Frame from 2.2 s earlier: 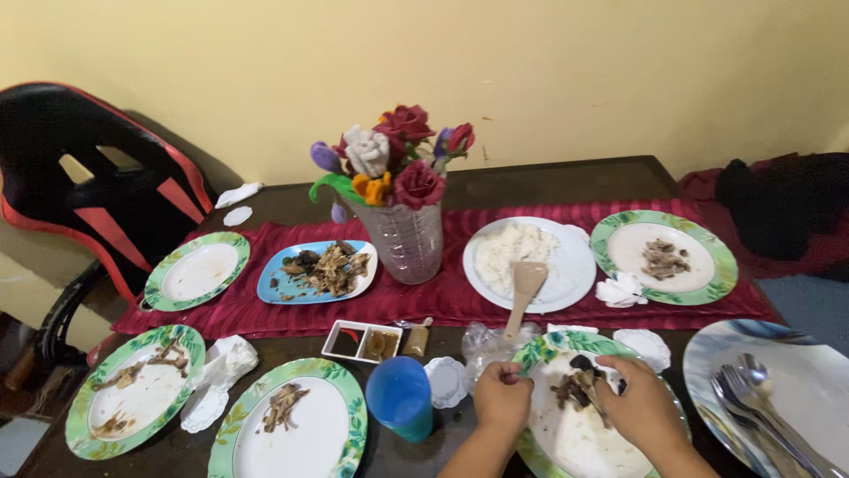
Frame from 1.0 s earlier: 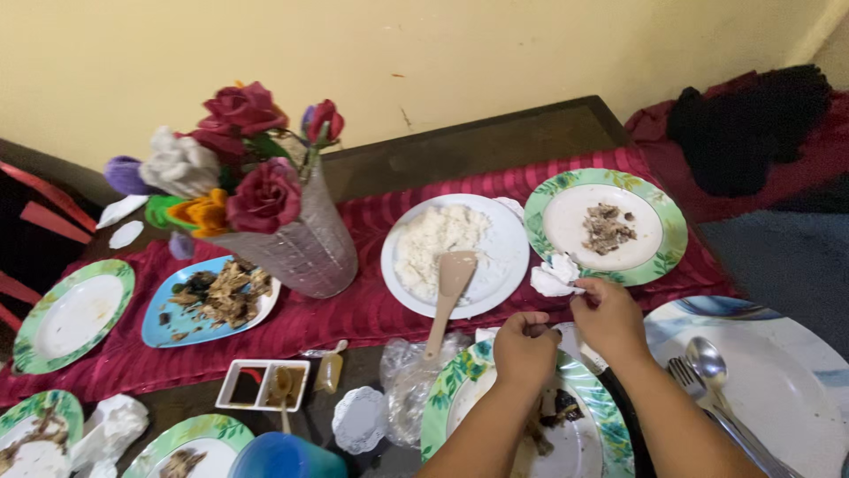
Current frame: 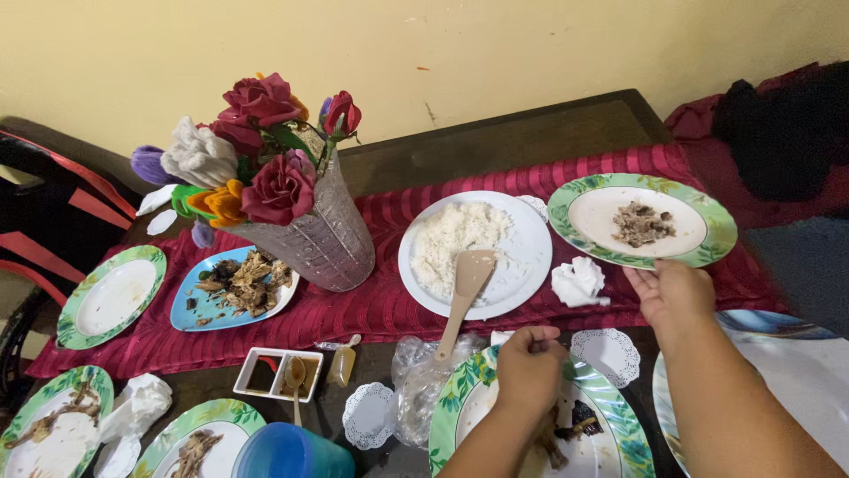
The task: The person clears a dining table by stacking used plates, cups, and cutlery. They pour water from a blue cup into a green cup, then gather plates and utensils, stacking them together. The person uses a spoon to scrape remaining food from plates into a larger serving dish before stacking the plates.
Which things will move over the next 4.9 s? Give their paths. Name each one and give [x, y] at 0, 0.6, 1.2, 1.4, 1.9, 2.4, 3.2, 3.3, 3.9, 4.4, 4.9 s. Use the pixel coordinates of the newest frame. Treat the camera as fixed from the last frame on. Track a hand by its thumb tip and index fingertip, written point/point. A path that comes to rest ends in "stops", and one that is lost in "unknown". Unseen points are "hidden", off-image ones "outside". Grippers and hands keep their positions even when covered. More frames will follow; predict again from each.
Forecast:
green floral-rimmed plate: [641, 222] [610, 283] [495, 410] [489, 425] [488, 469] outside outside outside outside outside outside
metal spoon: hidden hidden hidden hidden hidden [741, 449] [716, 463] [702, 477] outside outside outside
left hand: [561, 349]/[557, 335] [506, 368]/[510, 362] [404, 410]/[442, 399] [399, 421]/[432, 408] [392, 452]/[425, 435] [390, 468]/[424, 454] outside/[420, 466] outside/[421, 466] outside/[396, 469] outside/[383, 465] outside/[384, 466]
right hand: [658, 263]/[663, 246] [685, 354]/[687, 340] [594, 468]/[590, 454] [612, 449]/[601, 454] [737, 477]/outside outside outside outside outside outside outside

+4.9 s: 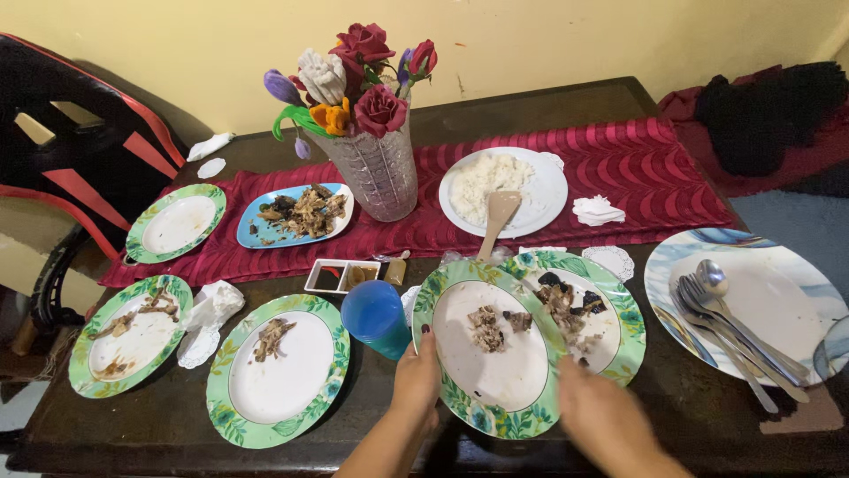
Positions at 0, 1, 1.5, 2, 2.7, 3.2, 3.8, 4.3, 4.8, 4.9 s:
green floral-rimmed plate: [490, 348] [495, 354] [481, 344] [499, 319] [490, 324] [495, 324] [494, 325] [492, 332] stops
metal spoon: [557, 340] [477, 339] [538, 341] [480, 368] [505, 353] [523, 342] [582, 322] [525, 328] [505, 319] [522, 308]
left hand: [428, 334]/[441, 328] [433, 337]/[448, 336] [421, 327]/[434, 325] [440, 307]/[452, 308] [432, 310]/[444, 307] [430, 313]/[442, 309] [429, 308]/[442, 304] [426, 314]/[438, 313] stops
right hand: [563, 382]/[569, 374] [510, 380]/[516, 376] [561, 385]/[570, 376] [508, 403]/[513, 393] [561, 379]/[565, 370] [547, 378]/[549, 375] [596, 362]/[600, 354] [553, 373]/[554, 363] [536, 363]/[538, 353] [550, 351]/[553, 341]

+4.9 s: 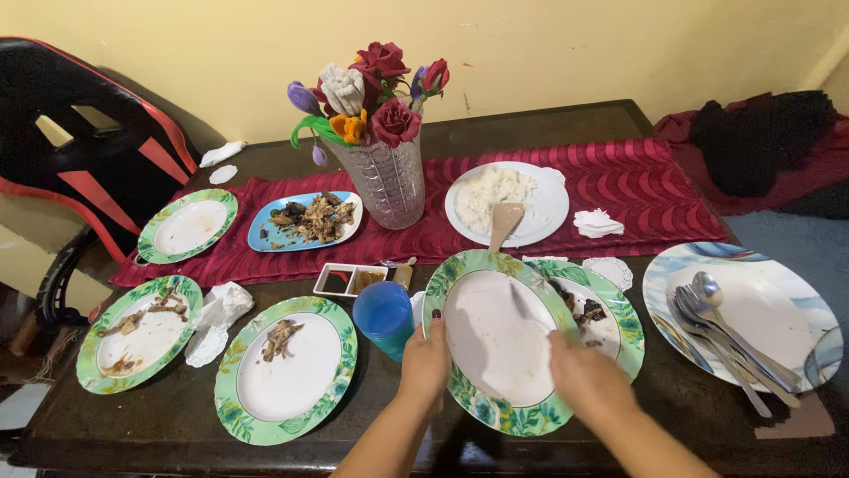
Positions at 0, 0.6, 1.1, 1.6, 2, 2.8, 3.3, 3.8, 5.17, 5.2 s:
green floral-rimmed plate: [500, 340] [490, 325] [490, 321] [509, 324] [521, 316] [625, 245] [647, 206] [638, 194] stops
metal spoon: [528, 313] [576, 330] [594, 328] [585, 306] [619, 307] [731, 233] [740, 192] [715, 177] [703, 180] [703, 180]
left hand: [437, 319]/[451, 318] [427, 308]/[438, 311] [421, 303]/[437, 302] [435, 314]/[453, 317] [444, 306]/[465, 304] [543, 251]/[549, 236] [576, 214]/[574, 206] [580, 206]/[577, 201] [540, 232]/[543, 237] [536, 234]/[540, 240]
right hand: [555, 356]/[557, 346] [585, 369]/[593, 361] [603, 359]/[613, 355] [595, 345]/[605, 337] [605, 342]/[613, 347] [708, 267]/[706, 270] [721, 219]/[727, 227] [709, 200]/[713, 204] [698, 206]/[701, 197] [697, 206]/[701, 199]

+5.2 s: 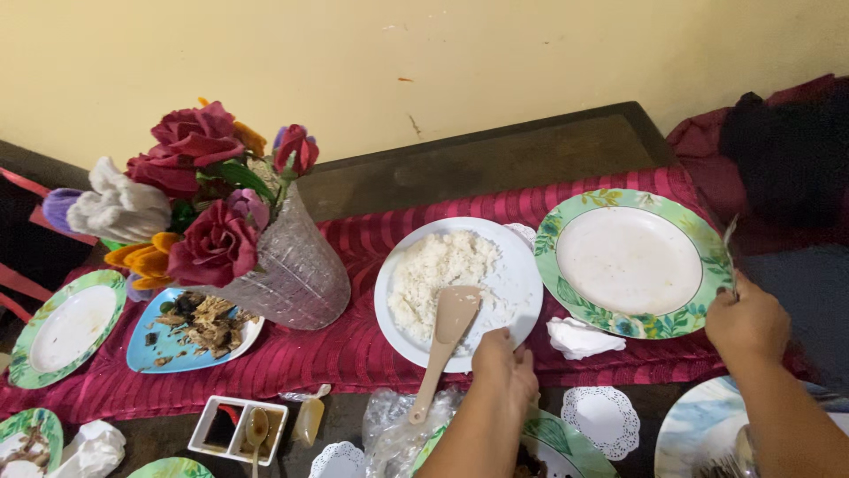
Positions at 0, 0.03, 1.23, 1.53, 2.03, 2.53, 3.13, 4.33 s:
green floral-rimmed plate: [633, 262] [633, 262] [615, 259] stops
green floral-rimmed plate: [172, 470] [172, 470] [172, 470] [172, 470] [172, 470] [172, 470] outside [191, 439]
metal spoon: [731, 252] [730, 252] [628, 306] [570, 330] [320, 363] outside outside [100, 467]
white plate of rice: [458, 293] [458, 294] [424, 300] stops
left hand: [503, 329]/[510, 330] [499, 331]/[506, 334] [565, 399]/[521, 341] [493, 454]/[467, 371] outside outside outside outside
right hand: [724, 292]/[728, 276] [723, 292]/[728, 277] [636, 358]/[644, 339] [584, 385]/[595, 373] [358, 442]/[356, 435] outside outside outside

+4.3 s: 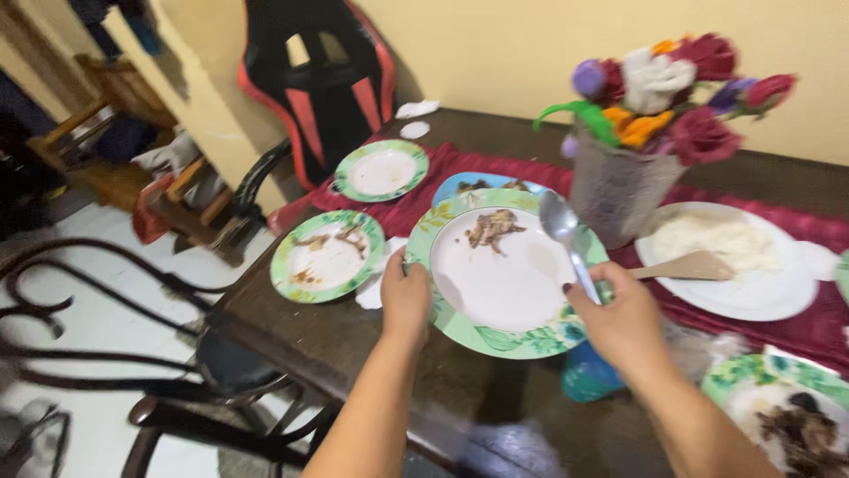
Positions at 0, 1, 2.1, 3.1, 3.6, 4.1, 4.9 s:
green floral-rimmed plate: [505, 272] [821, 428] [735, 441] [769, 382] [821, 378] [777, 354] [756, 345]
metal spoon: [566, 239] outside [819, 456] [803, 450] outside [765, 426] outside
left hand: [417, 265]/[414, 246] [686, 351]/[702, 349] [672, 336]/[681, 342] [724, 306]/[731, 298] [767, 306]/[771, 290] [731, 293]/[727, 269] [704, 277]/[705, 264]
right hand: [569, 290]/[578, 286] outside outside outside outside outside outside

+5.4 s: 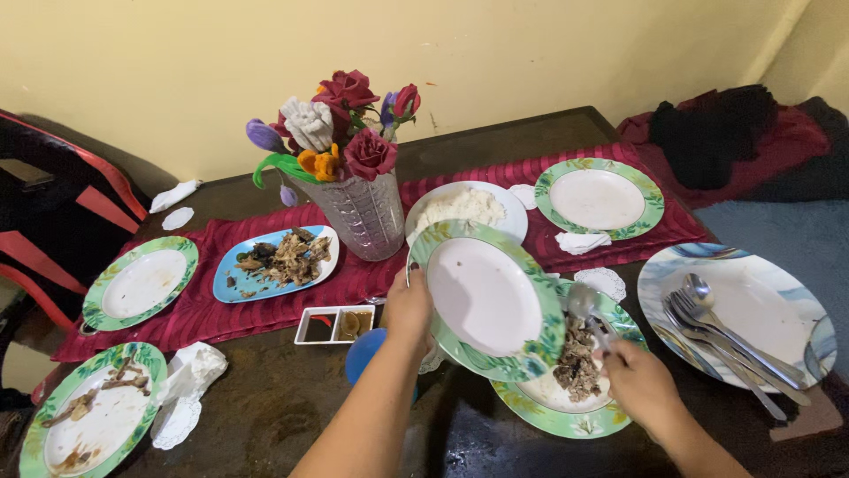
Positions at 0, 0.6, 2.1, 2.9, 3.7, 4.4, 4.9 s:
green floral-rimmed plate: [486, 299] [533, 291] [603, 185] [603, 183] [597, 181] hidden hidden
metal spoon: [589, 315] [632, 282] [657, 173] [617, 177] [509, 178] [224, 291] [183, 346]
left hand: [419, 269]/[428, 264] [452, 274]/[462, 263] [545, 216]/[535, 207] [566, 210]/[543, 193] [460, 208]/[440, 180] [187, 349]/[165, 336] [153, 420]/[146, 418]
right hand: [607, 358]/[597, 356] [615, 327]/[629, 320] [654, 196]/[668, 185] [631, 199]/[631, 195] [528, 215]/[528, 199] [259, 321]/[257, 304] [213, 368]/[213, 355]

